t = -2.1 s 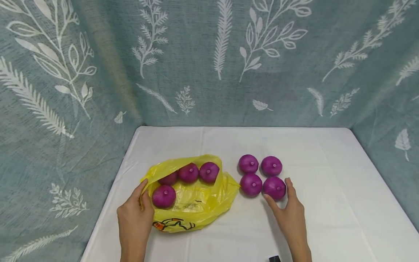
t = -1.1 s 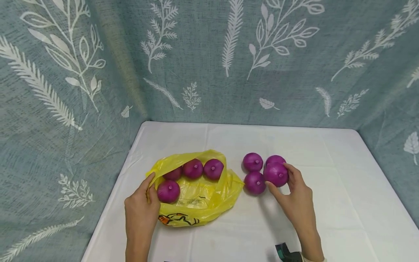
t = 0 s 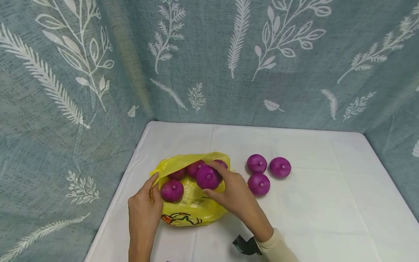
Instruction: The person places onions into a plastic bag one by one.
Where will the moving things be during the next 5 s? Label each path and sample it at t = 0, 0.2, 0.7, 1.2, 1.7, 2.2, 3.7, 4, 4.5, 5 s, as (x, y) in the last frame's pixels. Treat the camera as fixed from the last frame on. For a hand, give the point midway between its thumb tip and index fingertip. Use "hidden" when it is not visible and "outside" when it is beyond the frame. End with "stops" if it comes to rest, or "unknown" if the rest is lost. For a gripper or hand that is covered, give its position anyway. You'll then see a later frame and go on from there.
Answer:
purple onion: (208, 178) (203, 183) (196, 188) stops
right hand: (198, 176) (193, 181) (186, 184) (184, 186) (184, 185) (187, 182) (260, 172) (274, 174) (289, 172) (275, 166)

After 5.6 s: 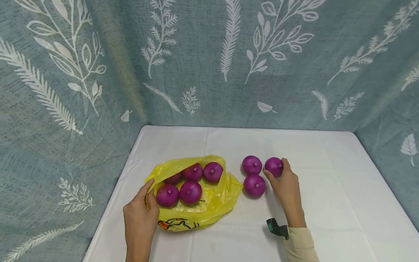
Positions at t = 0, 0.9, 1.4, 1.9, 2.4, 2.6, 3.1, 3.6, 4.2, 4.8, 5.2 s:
purple onion: (274, 167) (275, 166) (276, 158) (252, 162) (221, 176) (211, 182) (213, 190) (211, 190) stops
right hand: (265, 164) (266, 163) (265, 156) (241, 161) (210, 176) (201, 181) (203, 187) (202, 188) (201, 187) (199, 186) (201, 184)

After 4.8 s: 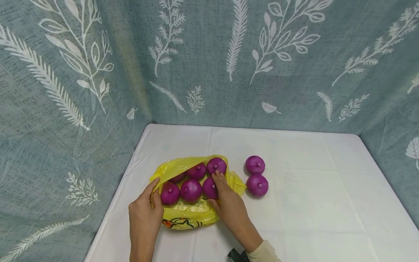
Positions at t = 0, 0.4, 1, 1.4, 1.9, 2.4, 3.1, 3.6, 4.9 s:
purple onion: (257, 185) (257, 185) (257, 185) (257, 185) (257, 185) (257, 185) (257, 185) (258, 183) (239, 178)
right hand: (202, 185) (204, 182) (231, 176) (249, 177) (270, 193) (290, 197) (258, 187) (252, 183) (232, 180)

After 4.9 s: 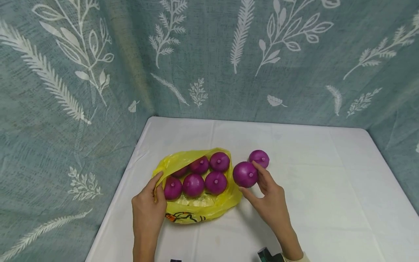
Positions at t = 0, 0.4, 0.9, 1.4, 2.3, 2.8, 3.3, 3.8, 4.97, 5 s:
purple onion: (245, 175) (209, 184) (188, 197) (182, 200) (179, 204) stops
left hand: (154, 176) (156, 178) (155, 179) (157, 180) stops
right hand: (237, 175) (201, 184) (181, 195) (174, 197) (171, 202) (171, 202) (190, 188) (216, 178) (264, 162) (264, 162)

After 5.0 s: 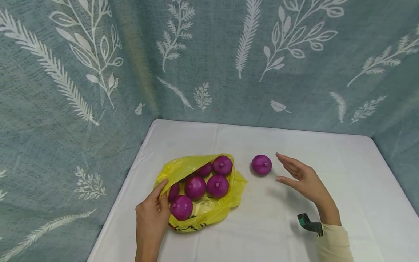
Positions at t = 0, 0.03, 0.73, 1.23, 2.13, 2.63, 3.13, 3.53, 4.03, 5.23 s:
purple onion: (261, 164) (261, 164) (261, 164) (261, 164) (261, 163) (256, 165) (254, 168) (248, 172) (234, 182) (207, 201)
right hand: (267, 166) (267, 166) (257, 163) (252, 163) (252, 163) (248, 165) (245, 167) (239, 172) (225, 181) (197, 200)

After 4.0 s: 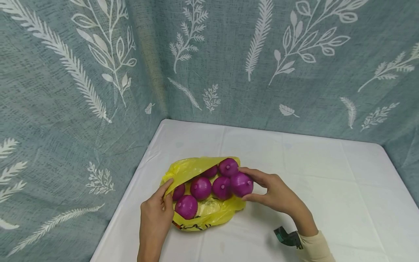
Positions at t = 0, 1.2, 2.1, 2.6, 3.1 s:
purple onion: (241, 184) (213, 202) (210, 205) stops
right hand: (232, 183) (203, 200) (200, 201) stops

